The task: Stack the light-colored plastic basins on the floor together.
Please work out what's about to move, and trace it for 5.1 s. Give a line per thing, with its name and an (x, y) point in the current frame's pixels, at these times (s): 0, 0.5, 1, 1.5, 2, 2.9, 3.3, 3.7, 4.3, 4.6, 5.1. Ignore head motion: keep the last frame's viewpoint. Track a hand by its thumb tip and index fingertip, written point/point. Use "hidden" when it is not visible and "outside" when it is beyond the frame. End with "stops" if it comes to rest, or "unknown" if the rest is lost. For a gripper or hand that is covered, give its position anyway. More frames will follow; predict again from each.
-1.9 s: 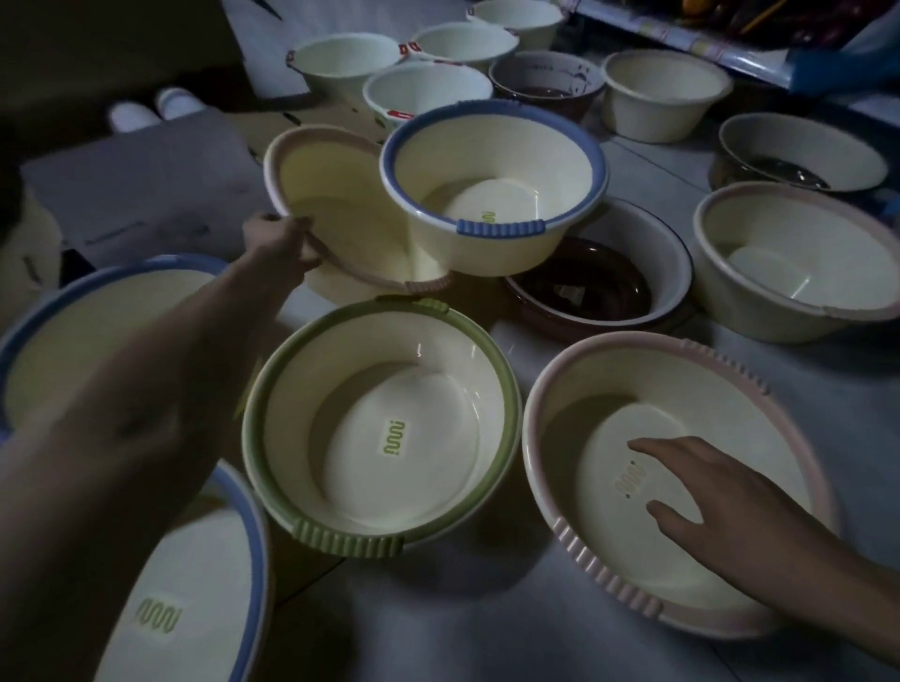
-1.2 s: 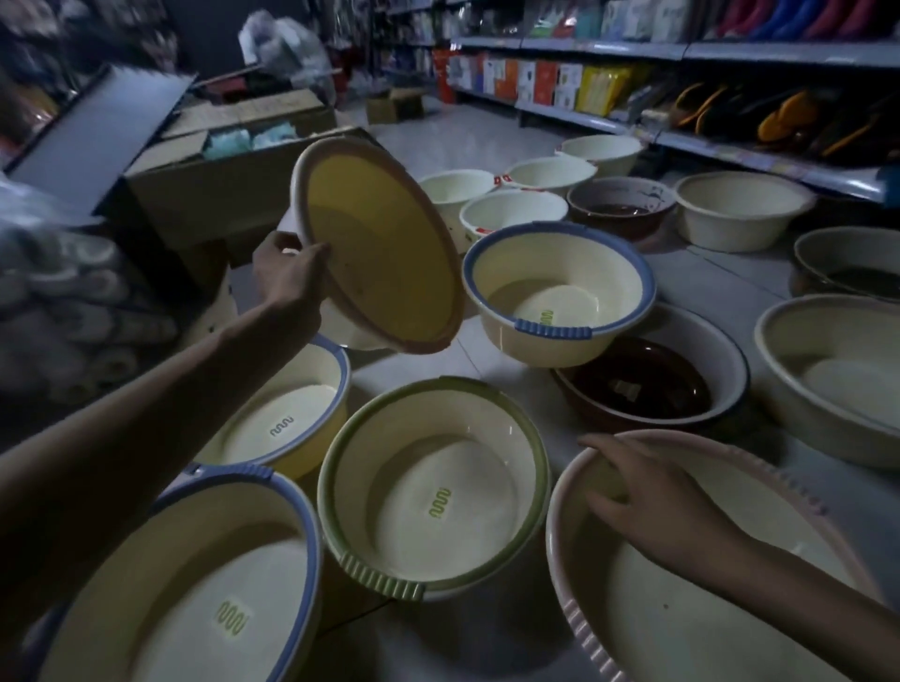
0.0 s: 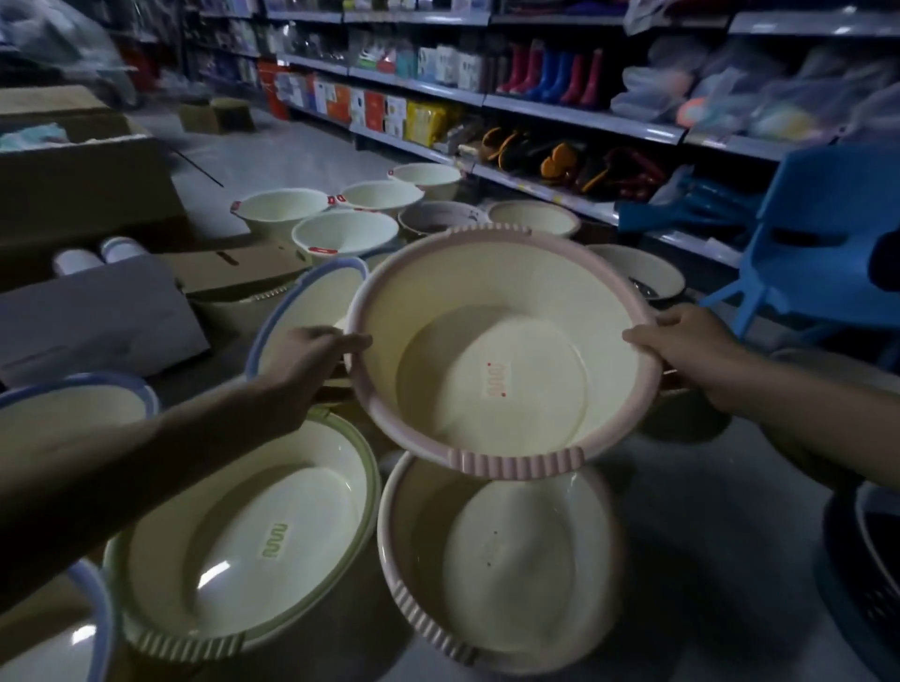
cream basin with pink rim: (503, 352) (497, 533) (488, 553) (560, 508) (601, 500) (662, 523) (686, 531) (680, 523) (707, 529) (683, 519) (616, 514)
cream basin with pink rim: (501, 555) (535, 541) (566, 528) (596, 516) (642, 507) (642, 516) (652, 526) (649, 519) (666, 524) (643, 513) (617, 510)
left hand: (366, 342)/(364, 349) (402, 517)/(374, 542) (409, 558)/(400, 602) (495, 473)/(494, 476) (554, 469)/(530, 437) (539, 451)/(536, 475) (538, 486)/(547, 484) (535, 450)/(536, 469) (550, 445)/(566, 449) (560, 428)/(572, 437) (512, 447)/(522, 457)
right hand: (628, 334)/(640, 330) (613, 491)/(637, 487) (592, 496)/(590, 453) (696, 539)/(715, 512) (730, 557)/(747, 536) (739, 496)/(747, 486) (760, 515)/(775, 505) (769, 548)/(776, 544) outside/(885, 619) (766, 561)/(756, 544) (731, 500)/(732, 504)

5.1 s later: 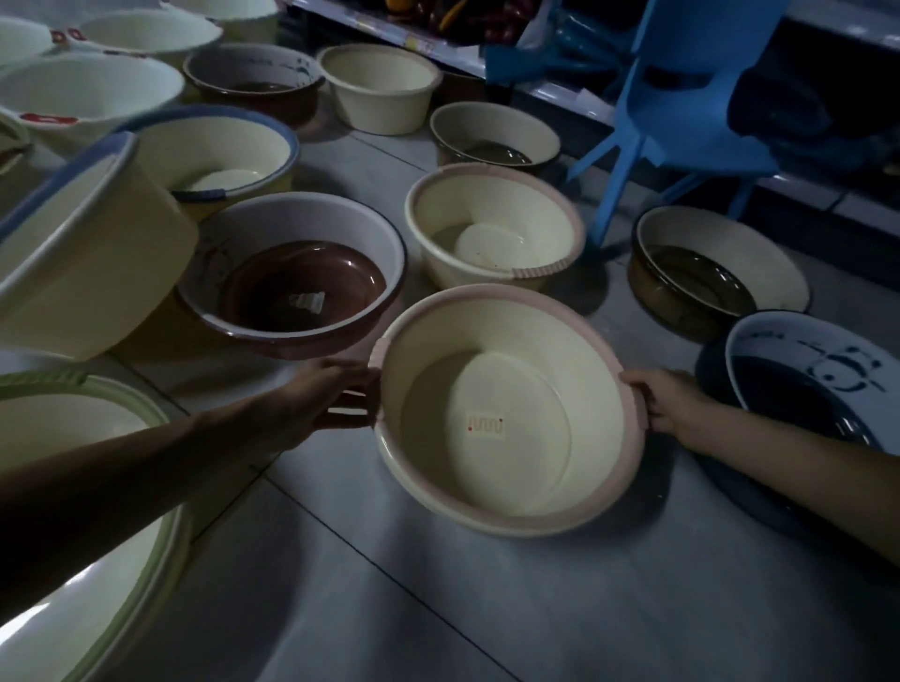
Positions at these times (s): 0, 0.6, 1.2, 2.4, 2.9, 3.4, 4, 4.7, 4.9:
cream basin with pink rim: (508, 408) (499, 429) (499, 429) (499, 429) (499, 429) (499, 429) hidden hidden hidden
cream basin with pink rim: (495, 226) (495, 226) (497, 227) (502, 320) (513, 361) (508, 397) (495, 409) (494, 438) (489, 434)
left hand: (374, 374)/(389, 382) (431, 277)/(430, 268) (471, 257)/(458, 257) unknown
right hand: (620, 380)/(620, 383) (594, 294)/(597, 287) (541, 265)/(545, 264) (659, 268)/(654, 231) (653, 318)/(652, 266) (648, 347)/(640, 318) (625, 366)/(617, 339) (616, 390)/(621, 330) (617, 397)/(621, 333)

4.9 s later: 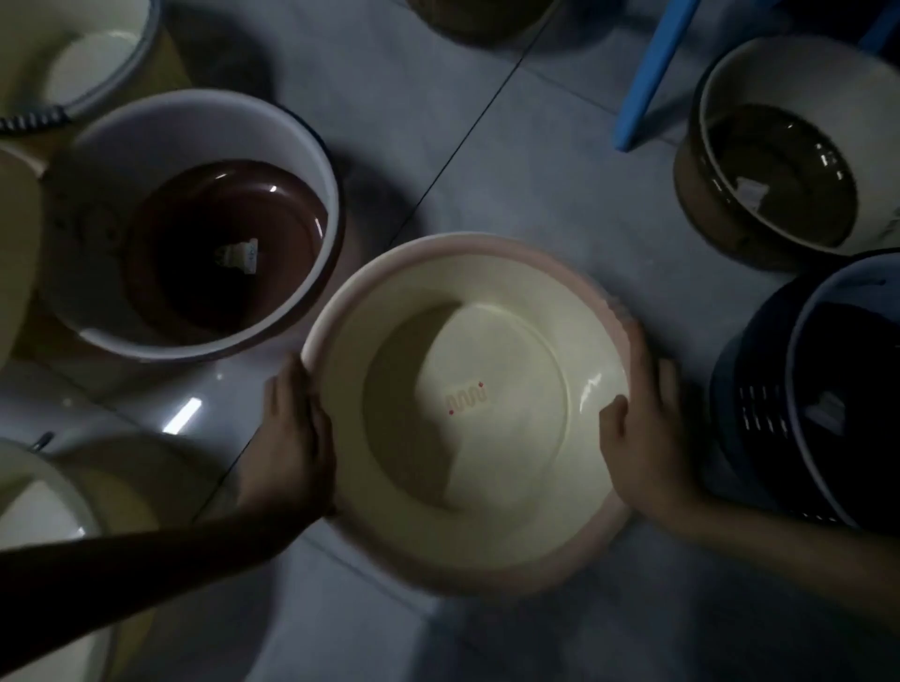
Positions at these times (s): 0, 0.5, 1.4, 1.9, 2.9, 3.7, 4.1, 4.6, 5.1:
cream basin with pink rim: (471, 412) (487, 399) (429, 392) stops
right hand: (620, 409)/(639, 326) outside unknown

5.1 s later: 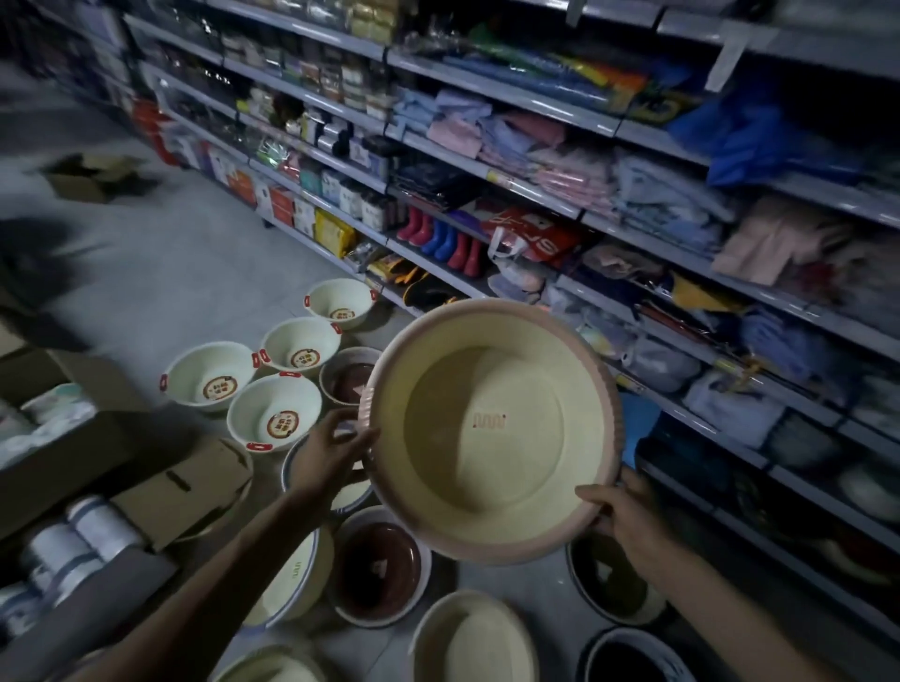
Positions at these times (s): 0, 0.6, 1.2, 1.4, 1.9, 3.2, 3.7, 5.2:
cream basin with pink rim: (491, 427) (537, 651) outside outside (482, 671) (475, 657) stops
left hand: (379, 430)/(370, 420) (423, 670)/(418, 647) (387, 671)/(380, 670) (395, 662)/(393, 675) (419, 656)/(421, 657) (418, 680)/(410, 677) outside (184, 666)/(182, 657)
right hand: (578, 497)/(581, 466) outside/(678, 674) outside outside outside outside/(462, 676) outside (254, 626)/(257, 614)

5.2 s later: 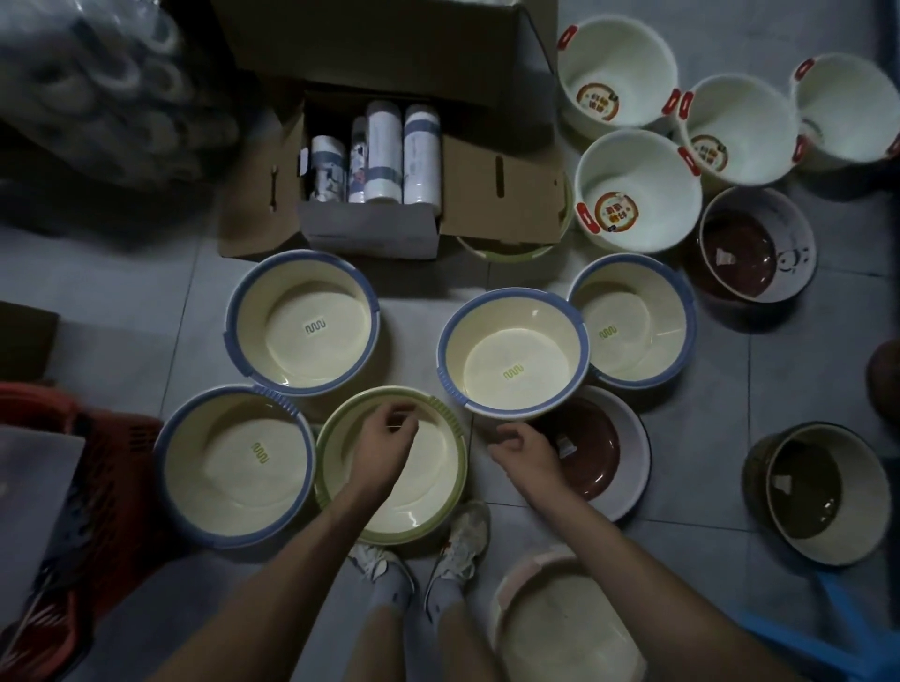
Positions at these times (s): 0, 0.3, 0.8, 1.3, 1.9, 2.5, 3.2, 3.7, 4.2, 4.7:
cream basin with green rim: (516, 232) (516, 232) (516, 232) (516, 232) (526, 231) (565, 258) (494, 382) (481, 466) (464, 537) (405, 613)
left hand: (416, 420)/(420, 409) (401, 382)/(404, 374) (467, 291)/(464, 287) (489, 273)/(485, 272) (487, 276)/(486, 276) (484, 291)/(484, 291) (356, 408)/(360, 395) (400, 565)/(398, 560) (367, 599)/(360, 587) (321, 558)/(316, 512)
right hand: (489, 452)/(495, 435) (486, 393)/(488, 378) (531, 277)/(530, 272) (516, 258)/(517, 257) (535, 246)/(541, 245) (569, 301)/(576, 299) (541, 485)/(546, 467) (519, 596)/(525, 568) (517, 655)/(522, 640) (496, 662)/(498, 659)

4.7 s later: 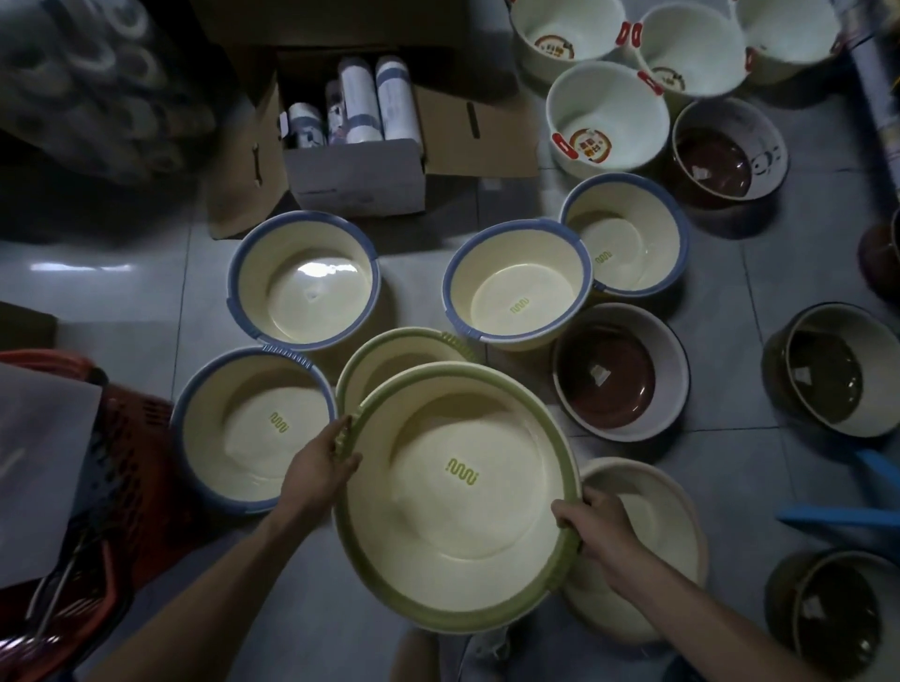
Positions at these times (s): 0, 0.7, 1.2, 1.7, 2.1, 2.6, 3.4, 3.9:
cream basin with green rim: (457, 495) (425, 446) (418, 406) (419, 406) (428, 423) (450, 479) (440, 592) (433, 602)
cream basin with green rim: (405, 359) (405, 359) (412, 387) (417, 408) (427, 420) (461, 479) (447, 616) (442, 631)
left hand: (362, 452)/(350, 415) (326, 442)/(324, 457) (359, 465)/(354, 463) (357, 459)/(353, 458) (364, 467)/(365, 466) (371, 481)/(375, 484) (395, 547)/(402, 539) (396, 572)/(392, 537)
right hand: (559, 519)/(561, 514) (516, 445)/(517, 426) (478, 368)/(476, 347) (476, 373)/(475, 358) (496, 399)/(488, 390) (543, 502)/(539, 484) outside/(496, 670) (468, 672)/(489, 663)

